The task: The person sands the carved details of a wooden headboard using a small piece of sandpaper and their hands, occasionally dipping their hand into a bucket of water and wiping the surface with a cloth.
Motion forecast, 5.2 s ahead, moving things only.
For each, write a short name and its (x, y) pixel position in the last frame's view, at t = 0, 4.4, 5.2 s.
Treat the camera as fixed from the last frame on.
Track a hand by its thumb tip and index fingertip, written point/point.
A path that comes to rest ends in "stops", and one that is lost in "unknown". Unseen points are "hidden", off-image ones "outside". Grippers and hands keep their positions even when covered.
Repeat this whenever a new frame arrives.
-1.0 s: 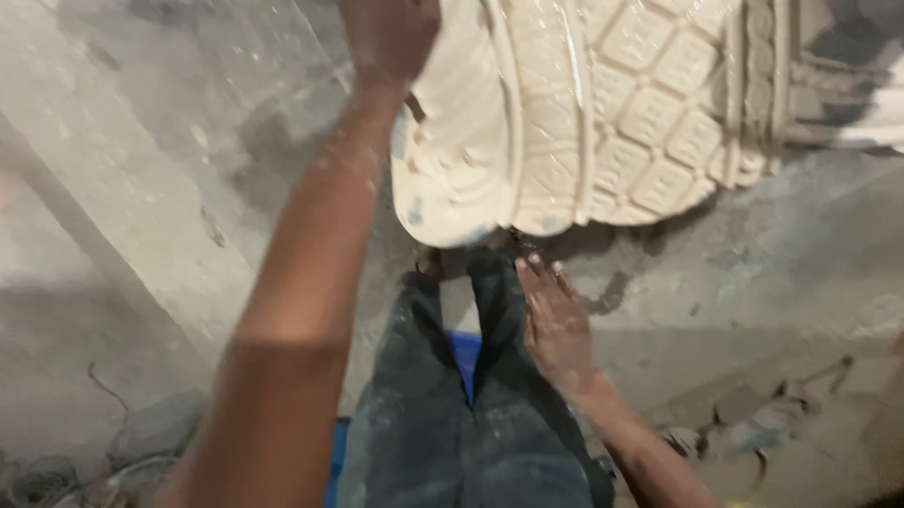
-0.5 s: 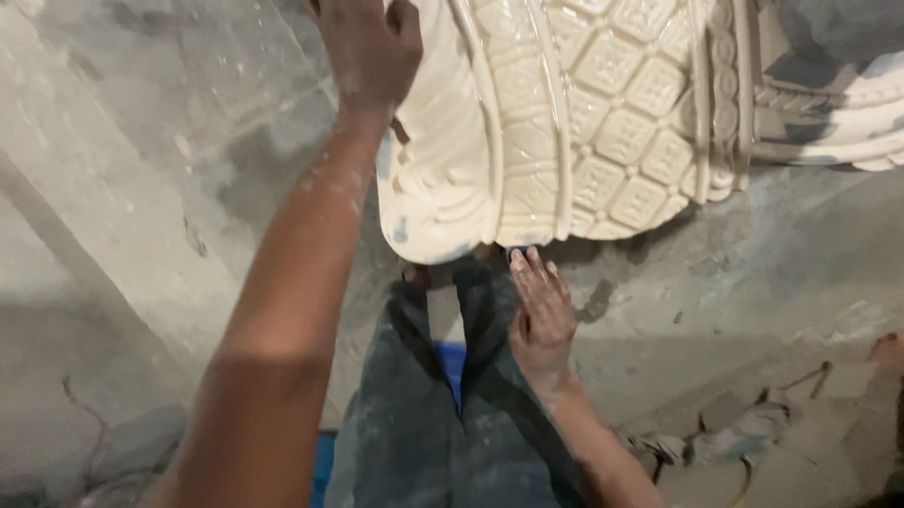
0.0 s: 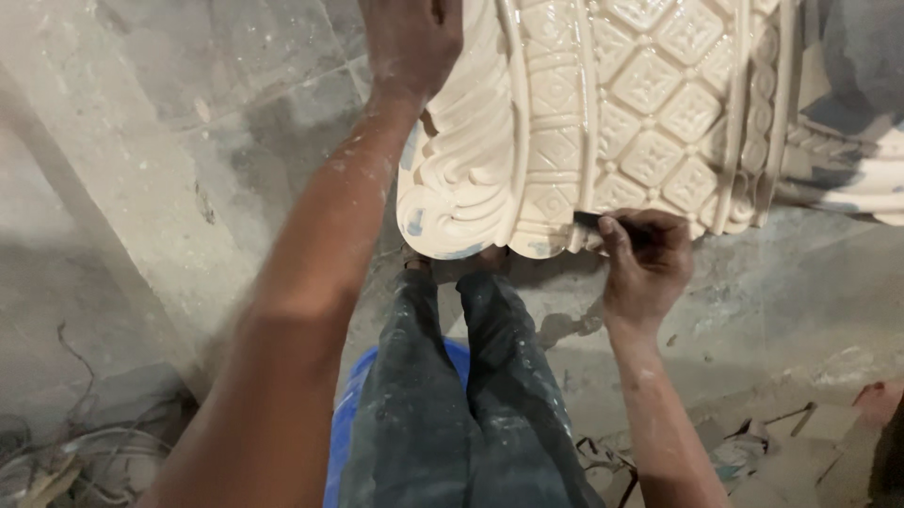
small dark piece of sandpaper: (590, 222) (526, 190) (536, 177)
right hand: (604, 217)/(630, 212) (528, 197)/(528, 187) (542, 178)/(547, 166)

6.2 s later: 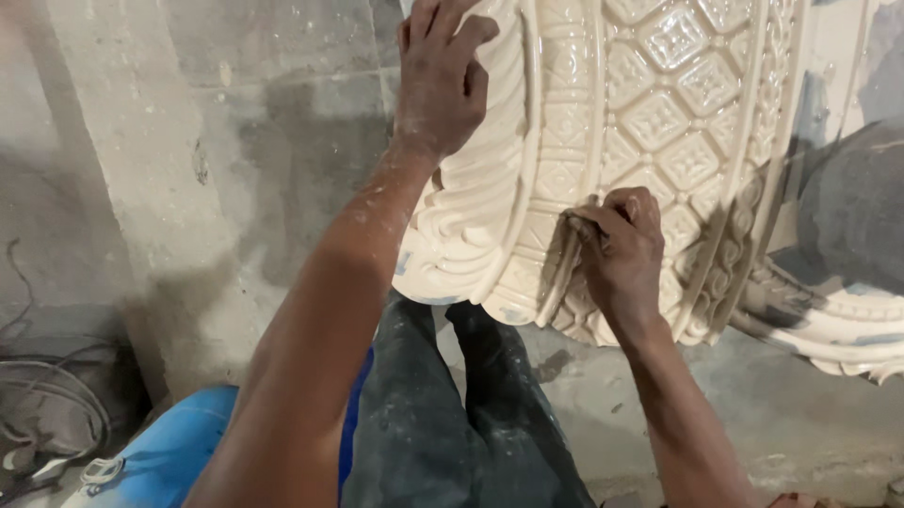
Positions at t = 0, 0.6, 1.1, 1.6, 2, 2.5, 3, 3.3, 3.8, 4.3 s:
small dark piece of sandpaper: (576, 222) (532, 186) (547, 143) (581, 153) (596, 145) (587, 144) (595, 99) (590, 93) (583, 77) (548, 92)
left hand: (468, 57)/(485, 30) (467, 52)/(490, 20) (473, 67)/(492, 28) (470, 57)/(486, 25) (478, 82)/(492, 43) (489, 98)/(491, 50) stops
right hand: (568, 213)/(577, 203) (543, 199)/(541, 182) (552, 158)/(554, 141) (568, 164)/(572, 147) (585, 162)/(589, 144) (577, 149)/(579, 133) (590, 108)/(587, 97) (590, 102)/(581, 84) (576, 86)/(577, 79) (554, 95)/(552, 79)

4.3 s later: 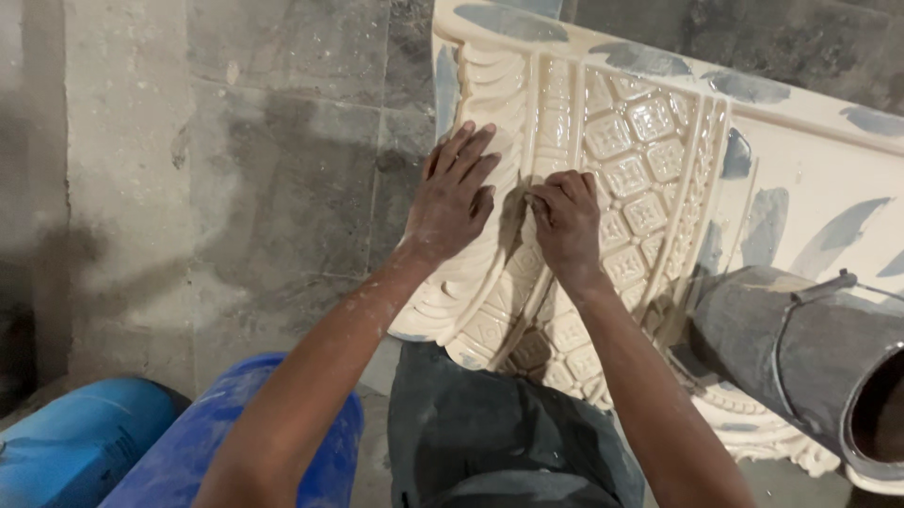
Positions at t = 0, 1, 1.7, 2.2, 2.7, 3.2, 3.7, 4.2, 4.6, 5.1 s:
small dark piece of sandpaper: (531, 196) (556, 149) (564, 112) (578, 97) (561, 99) (559, 67) (626, 151) (595, 65) (693, 64) hidden
right hand: (535, 199)/(537, 189) (551, 148)/(553, 139) (558, 108)/(559, 101) (567, 99)/(568, 99) (563, 98)/(561, 93) (567, 72)/(564, 59) (609, 142)/(616, 132) (587, 53)/(586, 57) (697, 65)/(693, 58) (881, 315)/(882, 286)

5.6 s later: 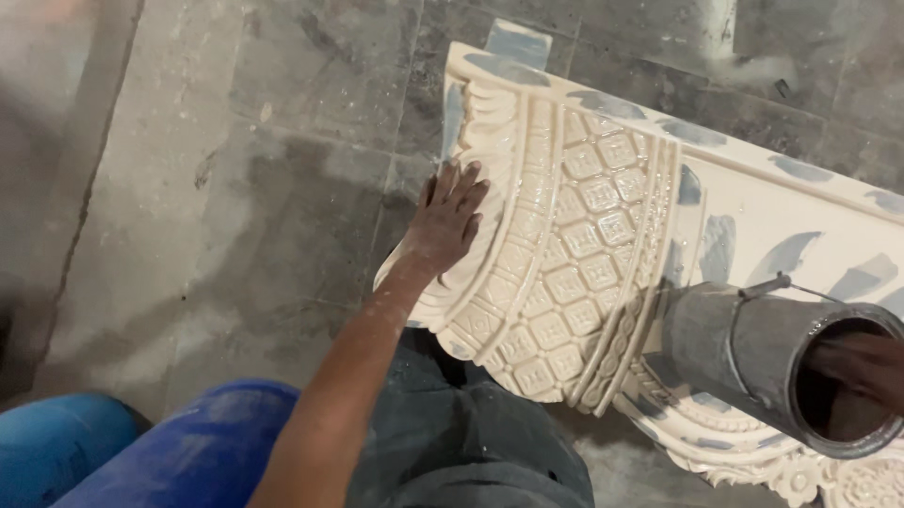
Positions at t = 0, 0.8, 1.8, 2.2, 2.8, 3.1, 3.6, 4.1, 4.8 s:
small dark piece of sandpaper: hidden (506, 97) (512, 100) (494, 107) (489, 106) (519, 80) (505, 94) (502, 103) (497, 112)
right hand: (807, 343)/(807, 350) (499, 102)/(494, 91) (515, 109)/(504, 100) (503, 108)/(490, 102) (486, 105)/(482, 99) (509, 83)/(509, 80) (497, 99)/(503, 88) (493, 102)/(497, 94) (507, 109)/(504, 102)

